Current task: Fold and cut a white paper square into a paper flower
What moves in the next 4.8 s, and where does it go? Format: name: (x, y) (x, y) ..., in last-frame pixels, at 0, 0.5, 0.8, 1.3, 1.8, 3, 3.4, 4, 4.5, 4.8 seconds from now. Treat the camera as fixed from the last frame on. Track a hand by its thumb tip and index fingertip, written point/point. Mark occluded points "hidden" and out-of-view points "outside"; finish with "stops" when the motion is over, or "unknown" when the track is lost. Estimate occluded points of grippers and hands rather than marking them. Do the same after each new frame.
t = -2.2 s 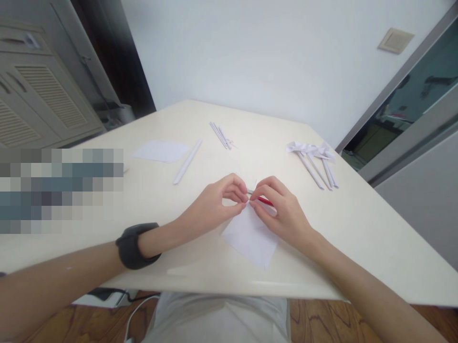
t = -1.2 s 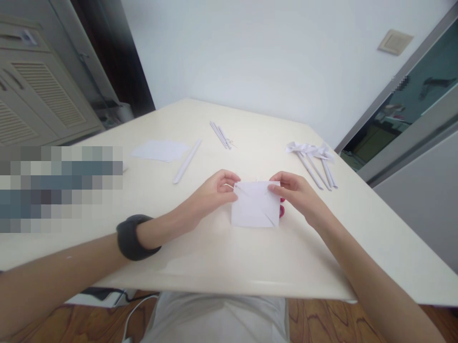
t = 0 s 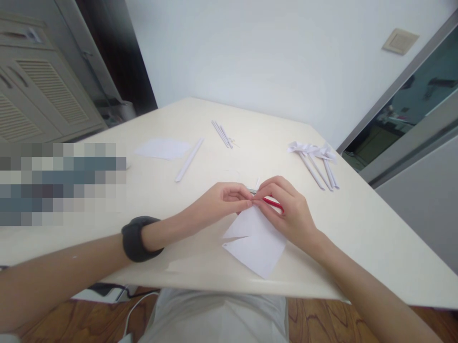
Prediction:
white paper square with diagonal slits: (257, 237) (252, 230) (252, 232) (249, 234) (247, 235) (244, 230) stops

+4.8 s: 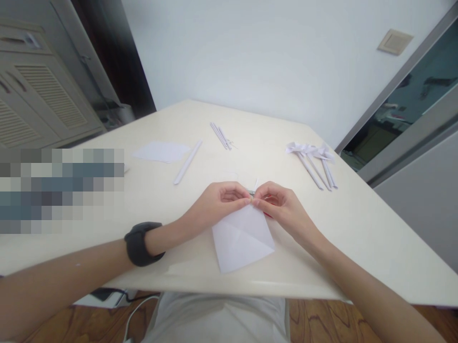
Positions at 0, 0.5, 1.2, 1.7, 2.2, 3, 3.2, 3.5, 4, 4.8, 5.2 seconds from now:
white paper square with diagonal slits: (242, 233) (245, 234) (242, 234) (243, 233) (242, 229) (241, 227) (248, 231) (249, 242) (236, 250) (233, 250) (234, 246)
left hand: (252, 200)/(252, 202) (253, 202)/(251, 205) (251, 202)/(250, 205) (247, 204)/(251, 206) (245, 204)/(249, 205) (244, 203)/(248, 205) (250, 199)/(250, 201) (252, 204)/(250, 208) (250, 209)/(258, 216) (249, 210)/(252, 216) (252, 207)/(252, 211)
right hand: (255, 201)/(257, 205) (258, 198)/(258, 204) (257, 202)/(257, 205) (256, 205)/(257, 209) (256, 207)/(256, 208) (255, 205)/(255, 207) (258, 200)/(257, 203) (256, 209)/(255, 208) (256, 213)/(252, 216) (257, 212)/(253, 216) (257, 209)/(253, 211)

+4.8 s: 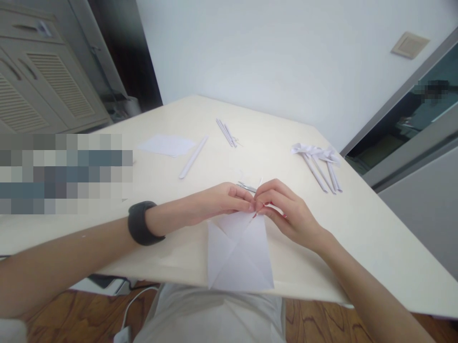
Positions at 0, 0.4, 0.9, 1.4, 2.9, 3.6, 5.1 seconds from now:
white paper square with diagonal slits: (238, 247) (239, 243) (238, 242) (238, 244) (220, 217) stops
red-handled scissors: (254, 191) (254, 191) (254, 191) (254, 191) (266, 193) (267, 186) (266, 190)
left hand: (255, 208)/(257, 214) (258, 205)/(257, 209) (255, 202)/(256, 204) (257, 205)/(259, 207) (257, 194)/(254, 193) stops
right hand: (263, 210)/(259, 214) (263, 207)/(260, 209) (261, 203)/(261, 203) (264, 206)/(263, 207) (271, 201)/(269, 198) (273, 196)/(275, 192) (263, 199)/(270, 196)

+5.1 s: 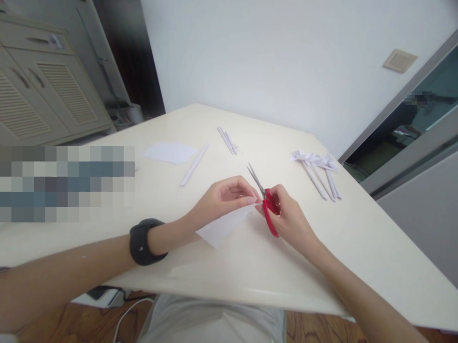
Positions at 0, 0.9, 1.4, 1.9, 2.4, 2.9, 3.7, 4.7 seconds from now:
white paper square with diagonal slits: (224, 225) (237, 245) (246, 247) (249, 247) (249, 243) (251, 242) (253, 220) (253, 241)
red-handled scissors: (266, 198) (266, 208) stops
left hand: (257, 200)/(253, 200) (257, 216)/(251, 206) (252, 216)/(252, 203) (253, 217)/(252, 204) (253, 215)/(253, 202) (255, 219)/(255, 203) (256, 214)/(256, 199) (259, 213)/(258, 214)
right hand: (263, 207)/(270, 204) (263, 208)/(256, 208) (257, 216)/(252, 211) (258, 212)/(259, 209) (258, 210)/(257, 211) (263, 205)/(260, 212) (272, 197)/(273, 201) (260, 210)/(261, 211)

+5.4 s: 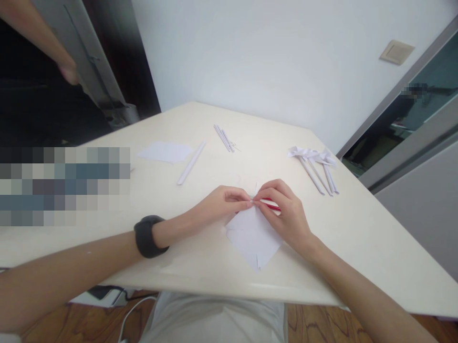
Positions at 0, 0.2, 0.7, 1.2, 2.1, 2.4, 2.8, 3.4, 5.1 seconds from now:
white paper square with diagonal slits: (255, 233) (255, 234) (252, 234) (252, 233) (249, 238) (249, 232) (246, 232) (245, 235) (243, 235)
left hand: (255, 204)/(255, 210) (254, 203)/(255, 210) (255, 202)/(253, 210) (253, 206)/(253, 210) (251, 210)/(248, 215) (251, 207)/(252, 210) (252, 206)/(251, 209) (250, 208)/(251, 212) (188, 159)/(174, 136)

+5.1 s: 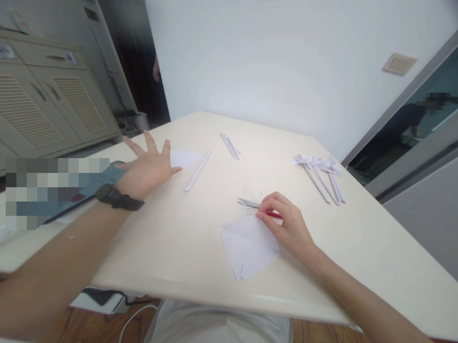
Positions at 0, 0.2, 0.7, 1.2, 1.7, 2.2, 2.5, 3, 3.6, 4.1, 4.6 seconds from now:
white paper square with diagonal slits: (249, 244) (250, 240) (249, 242) (247, 242) (250, 241) (238, 260) (233, 261) (238, 258) (243, 253) (239, 254) (245, 246)
left hand: (197, 168)/(184, 146) (213, 163)/(207, 146) (262, 215)/(257, 221) (259, 217)/(254, 221) (260, 214)/(257, 218) (259, 223)/(257, 227) (258, 225)/(259, 230) (258, 222)/(256, 225) (261, 219)/(257, 220) (260, 218)/(258, 221) (261, 218)/(261, 220)
right hand: (262, 214)/(261, 218) (264, 212)/(263, 217) (264, 213)/(263, 217) (263, 211)/(263, 216) (264, 211)/(264, 215) (266, 221)/(261, 220) stops

